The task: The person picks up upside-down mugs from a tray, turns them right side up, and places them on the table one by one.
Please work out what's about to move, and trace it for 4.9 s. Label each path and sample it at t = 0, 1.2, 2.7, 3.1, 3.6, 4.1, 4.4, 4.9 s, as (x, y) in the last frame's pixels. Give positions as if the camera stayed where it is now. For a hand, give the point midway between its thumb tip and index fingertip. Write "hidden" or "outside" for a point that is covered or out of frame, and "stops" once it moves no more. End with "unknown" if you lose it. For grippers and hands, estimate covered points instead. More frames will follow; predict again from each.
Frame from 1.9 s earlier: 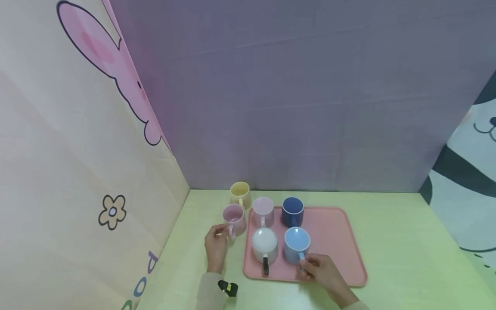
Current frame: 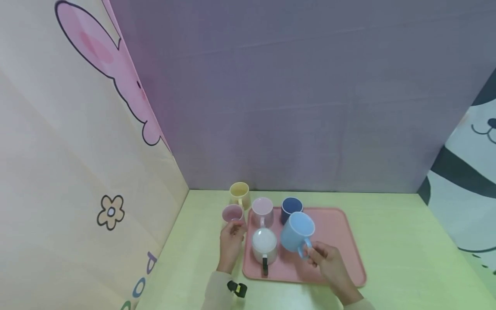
light blue mug: (298, 232) (299, 218) (299, 208) (299, 208) (299, 208) (296, 209) (295, 210) (294, 213)
left hand: (247, 224) (255, 225) (288, 227) (294, 226) stops
right hand: (306, 249) (313, 237) (313, 230) (312, 232) (312, 230) (312, 231) (309, 232) (306, 237)

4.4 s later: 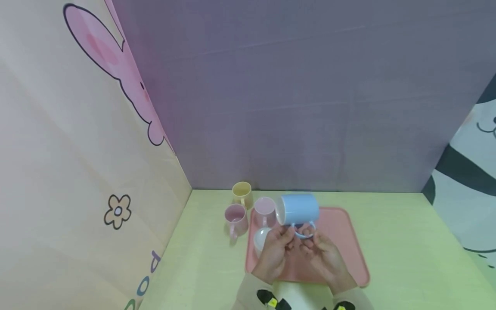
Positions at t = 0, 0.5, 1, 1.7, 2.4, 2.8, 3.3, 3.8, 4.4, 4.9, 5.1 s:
light blue mug: (298, 210) (297, 213) (297, 214) (283, 209) (254, 201) (234, 194) (218, 192) (214, 196) (217, 205) stops
left hand: (298, 227) (298, 227) (297, 228) (280, 225) (252, 216) (234, 208) (220, 203) (215, 205) (220, 216) stops
right hand: (312, 232) (308, 236) (306, 240) (313, 241) (321, 249) (325, 248) (327, 248) stops

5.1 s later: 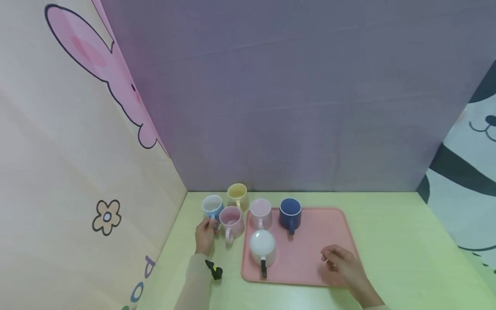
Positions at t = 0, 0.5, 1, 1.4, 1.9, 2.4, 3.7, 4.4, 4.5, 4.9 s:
pale pink mug: (260, 213) (260, 213) (260, 213) (260, 213) (260, 213) (260, 213) (261, 212) (260, 205) (261, 202) (274, 196)
left hand: (217, 221) (217, 221) (214, 220) (215, 215) (249, 218) (261, 223) (261, 216) (258, 207) (259, 205) (267, 204)
right hand: (324, 253) (322, 253) (325, 255) (323, 254) (323, 254) (323, 255) (327, 236) (325, 236) stops

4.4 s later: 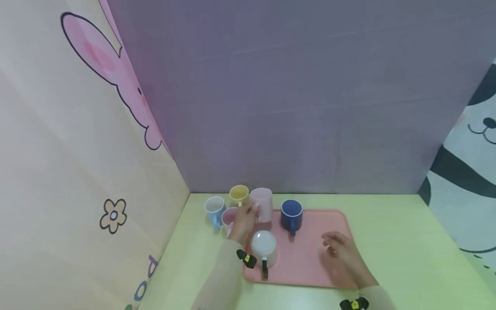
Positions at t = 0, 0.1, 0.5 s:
pale pink mug: (262, 205) (263, 202) (276, 197)

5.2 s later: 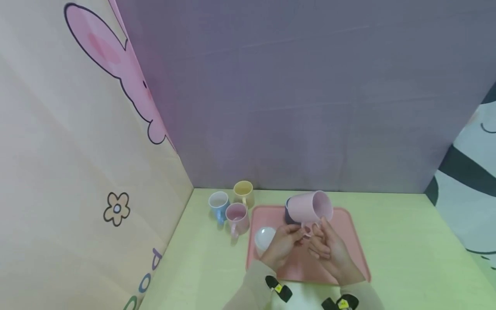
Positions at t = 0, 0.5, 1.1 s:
pale pink mug: (311, 208) (324, 206) (350, 205)
left hand: (309, 229) (297, 222) (289, 220)
right hand: (325, 227) (336, 224) (353, 218)

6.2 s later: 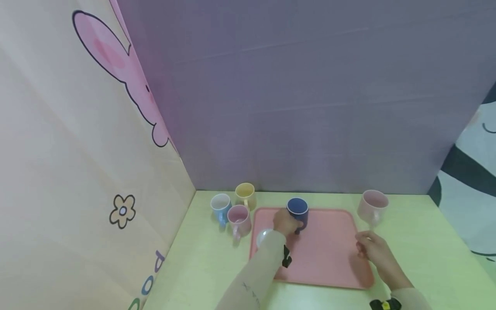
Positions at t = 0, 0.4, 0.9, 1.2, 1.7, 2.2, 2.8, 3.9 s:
dark blue mug: (298, 213) (298, 213) (297, 213) (296, 214) (301, 208) (306, 201) (307, 196) (308, 196)
left hand: (298, 221) (299, 221) (300, 218) (298, 218) (296, 211) stops
right hand: (358, 237) (359, 238) (359, 240) (358, 241) (359, 241) (357, 242) (352, 240) (333, 221)

